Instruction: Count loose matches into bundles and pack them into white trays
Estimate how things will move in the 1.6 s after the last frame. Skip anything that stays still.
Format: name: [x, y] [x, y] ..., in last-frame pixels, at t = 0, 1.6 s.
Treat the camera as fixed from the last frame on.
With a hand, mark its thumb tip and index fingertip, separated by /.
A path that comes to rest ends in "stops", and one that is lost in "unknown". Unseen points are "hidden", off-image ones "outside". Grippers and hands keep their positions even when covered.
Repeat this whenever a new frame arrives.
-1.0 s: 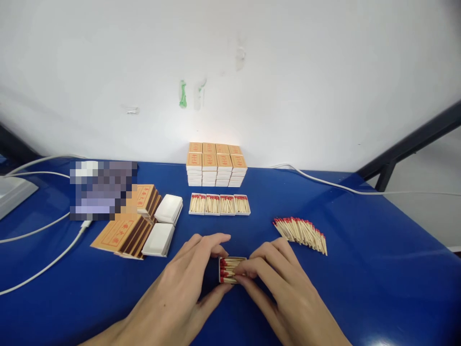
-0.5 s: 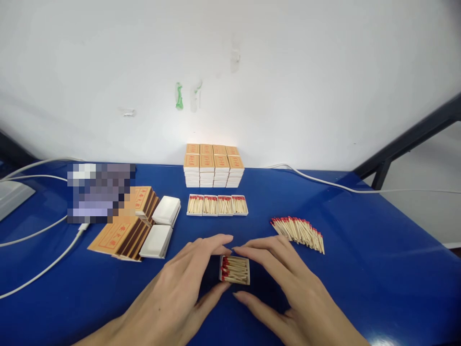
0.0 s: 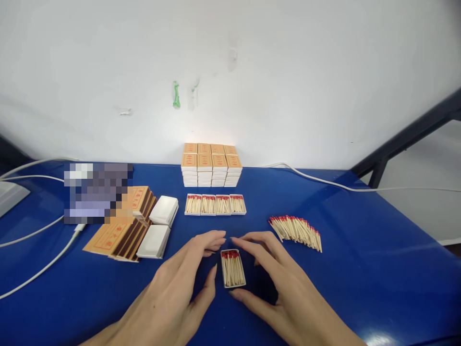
white tray filled with matches: [233, 268] [254, 203]
right hand: [237, 285]/[231, 244] [256, 210]/[250, 188]

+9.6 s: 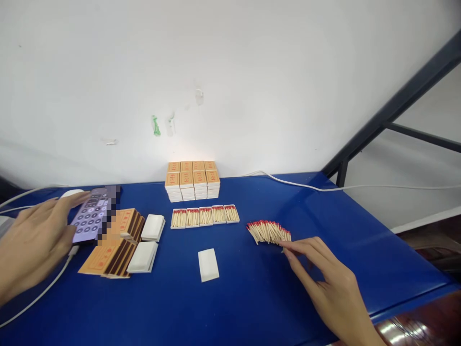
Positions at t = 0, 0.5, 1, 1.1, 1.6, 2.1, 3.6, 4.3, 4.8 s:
empty white tray: [208, 264] [208, 264] [208, 264] [209, 263] [209, 265] [211, 264] [207, 280] stops
right hand: [290, 255]/[279, 241] [292, 250]/[283, 239] [297, 240]/[291, 233] [298, 238]/[292, 232] [294, 237]/[297, 242] [251, 232]/[253, 233] [247, 232]/[250, 237] [233, 240]/[242, 254] [238, 238]/[245, 247]

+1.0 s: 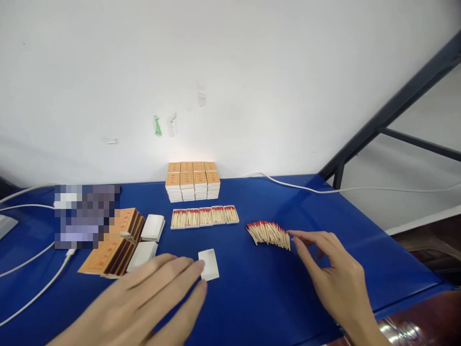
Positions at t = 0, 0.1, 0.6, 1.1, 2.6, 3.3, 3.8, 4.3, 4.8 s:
empty white tray: [208, 264] [209, 264] [209, 265] [210, 265] [207, 281] stops
right hand: [296, 241]/[290, 234] [297, 239]/[291, 232] [293, 238]/[296, 243] [251, 233]/[253, 234] [247, 232]/[250, 237] [234, 240]/[242, 255] [239, 238]/[245, 248] [243, 236]/[246, 249] [254, 231]/[255, 233]

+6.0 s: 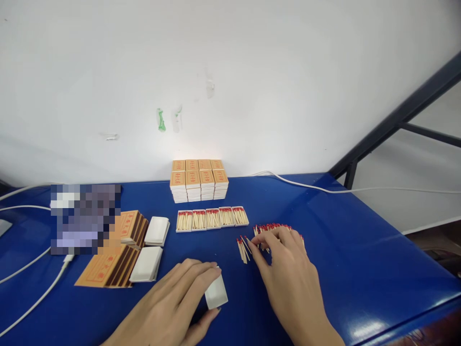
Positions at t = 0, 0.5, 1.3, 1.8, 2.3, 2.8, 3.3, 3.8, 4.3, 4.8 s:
right hand: [254, 238]/[256, 247] [253, 239]/[257, 252] [259, 235]/[261, 245] [247, 245]/[253, 262] [245, 246]/[252, 261] [253, 249]/[256, 259] [256, 247]/[247, 242] [248, 248]/[253, 255] [238, 242]/[254, 253] [243, 245]/[252, 251]

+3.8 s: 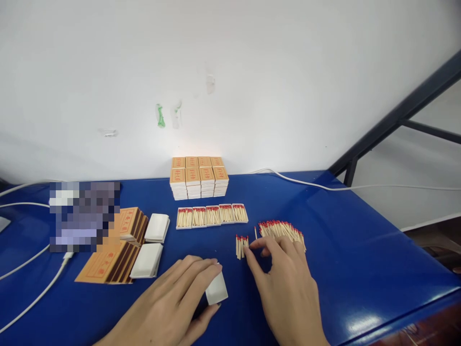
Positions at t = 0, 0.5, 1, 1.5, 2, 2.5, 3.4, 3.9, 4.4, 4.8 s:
right hand: [248, 245]/[253, 252] [239, 239]/[254, 249] [243, 242]/[252, 247] [256, 243]/[242, 237] [256, 245]/[236, 238] [256, 244]/[237, 241] [244, 244]/[255, 249] [258, 246]/[258, 254] [264, 242]/[265, 246] [269, 238]/[270, 244]

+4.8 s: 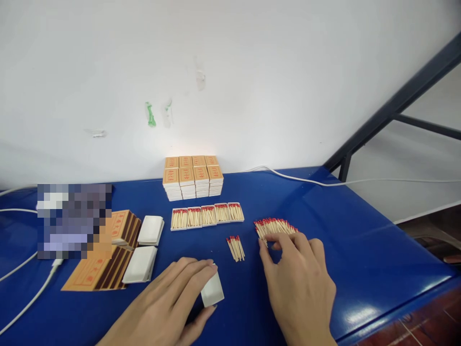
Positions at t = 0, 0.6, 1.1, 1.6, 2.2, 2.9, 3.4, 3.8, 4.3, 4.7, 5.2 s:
right hand: [264, 237]/[266, 242] [257, 242]/[257, 251] [251, 240]/[251, 246] [263, 236]/[262, 243] [255, 237]/[254, 240] [253, 240]/[243, 235] [262, 232]/[260, 235] [262, 231]/[260, 238] [259, 238]/[259, 246] [251, 242]/[253, 248] [250, 248]/[254, 256]

